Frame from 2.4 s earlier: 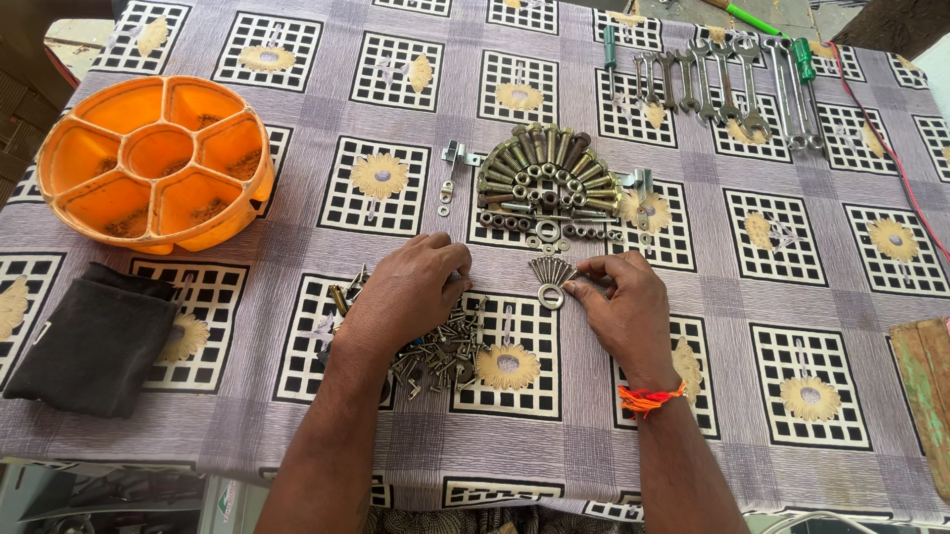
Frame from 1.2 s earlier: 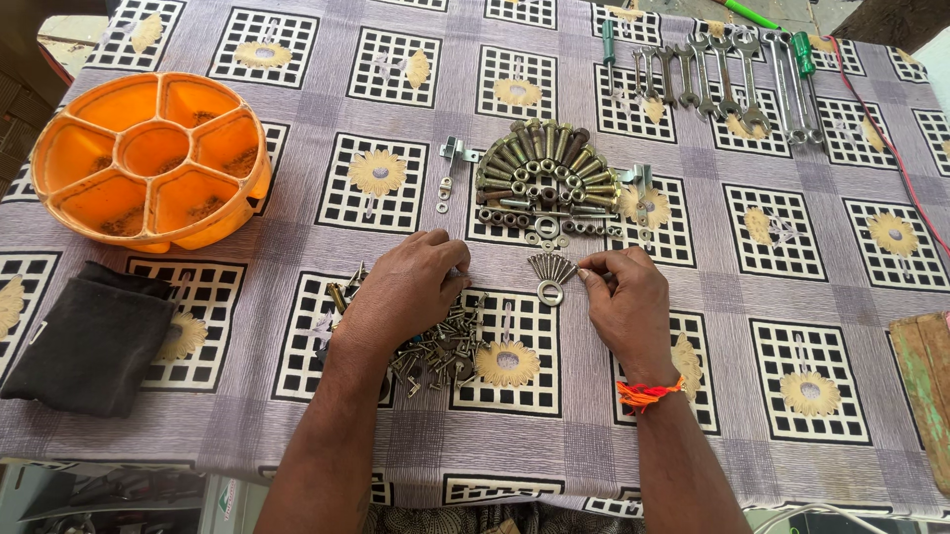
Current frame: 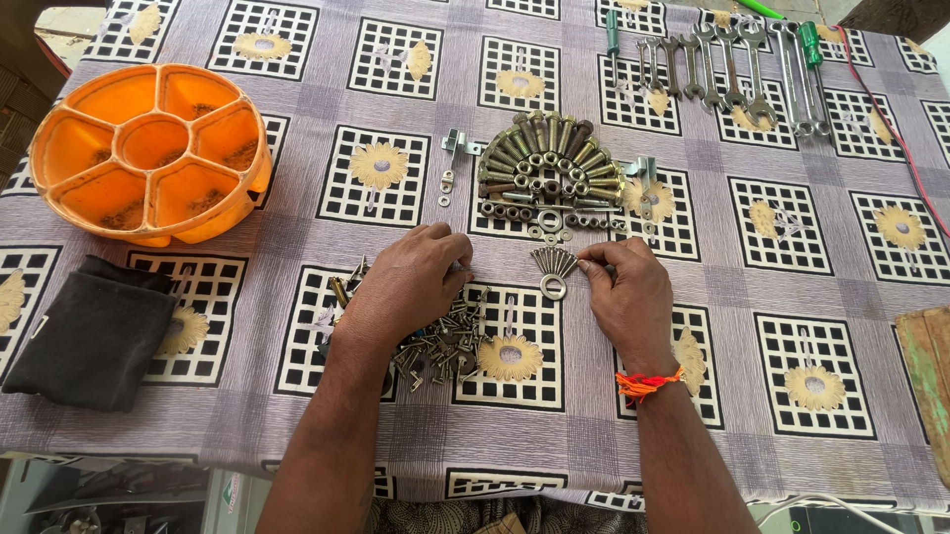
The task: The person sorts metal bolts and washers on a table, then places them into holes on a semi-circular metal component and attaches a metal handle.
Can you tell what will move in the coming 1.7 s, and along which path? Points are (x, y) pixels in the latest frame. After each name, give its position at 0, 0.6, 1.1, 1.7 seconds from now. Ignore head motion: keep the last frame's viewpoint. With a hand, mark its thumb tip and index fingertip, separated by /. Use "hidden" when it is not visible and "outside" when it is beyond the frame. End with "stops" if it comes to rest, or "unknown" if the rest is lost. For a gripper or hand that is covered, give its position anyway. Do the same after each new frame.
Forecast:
left hand: (466, 275)/(460, 270) (468, 273)/(462, 267) (410, 224)/(413, 219) (349, 277)/(352, 270)

